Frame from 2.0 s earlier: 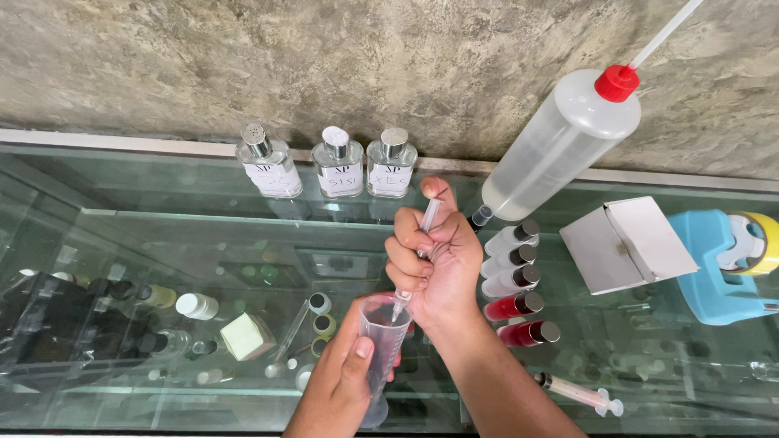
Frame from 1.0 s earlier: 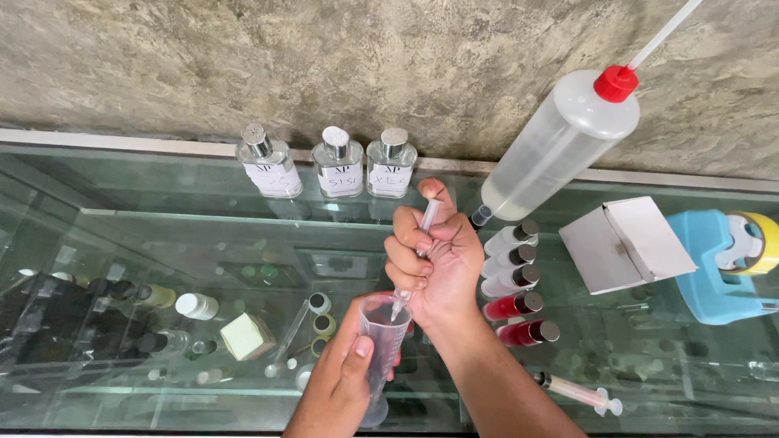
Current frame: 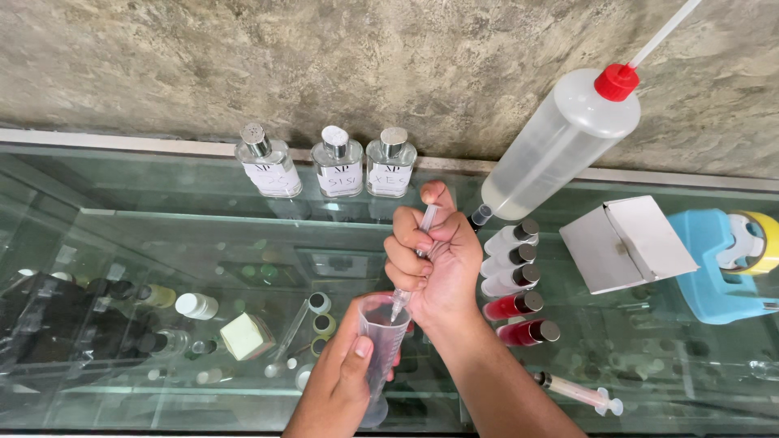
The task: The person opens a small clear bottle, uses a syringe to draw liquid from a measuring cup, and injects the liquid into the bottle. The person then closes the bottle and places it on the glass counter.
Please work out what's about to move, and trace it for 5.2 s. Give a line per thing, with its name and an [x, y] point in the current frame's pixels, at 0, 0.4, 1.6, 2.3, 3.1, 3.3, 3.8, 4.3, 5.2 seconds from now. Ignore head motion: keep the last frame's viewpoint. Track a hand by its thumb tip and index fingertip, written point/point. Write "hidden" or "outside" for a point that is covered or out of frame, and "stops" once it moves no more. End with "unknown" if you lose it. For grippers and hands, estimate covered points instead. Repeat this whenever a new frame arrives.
clear plastic syringe: [415, 258] [415, 258] [415, 259] [414, 260] [414, 261] [413, 262] [410, 265] [406, 266] [386, 266]
right hand: [427, 229]/[432, 209] [427, 231]/[432, 211] [428, 232]/[431, 211] [426, 230]/[431, 213] [427, 233]/[432, 215] [428, 232]/[432, 217] [423, 232]/[428, 223] [415, 234]/[417, 224] [388, 231]/[369, 240]

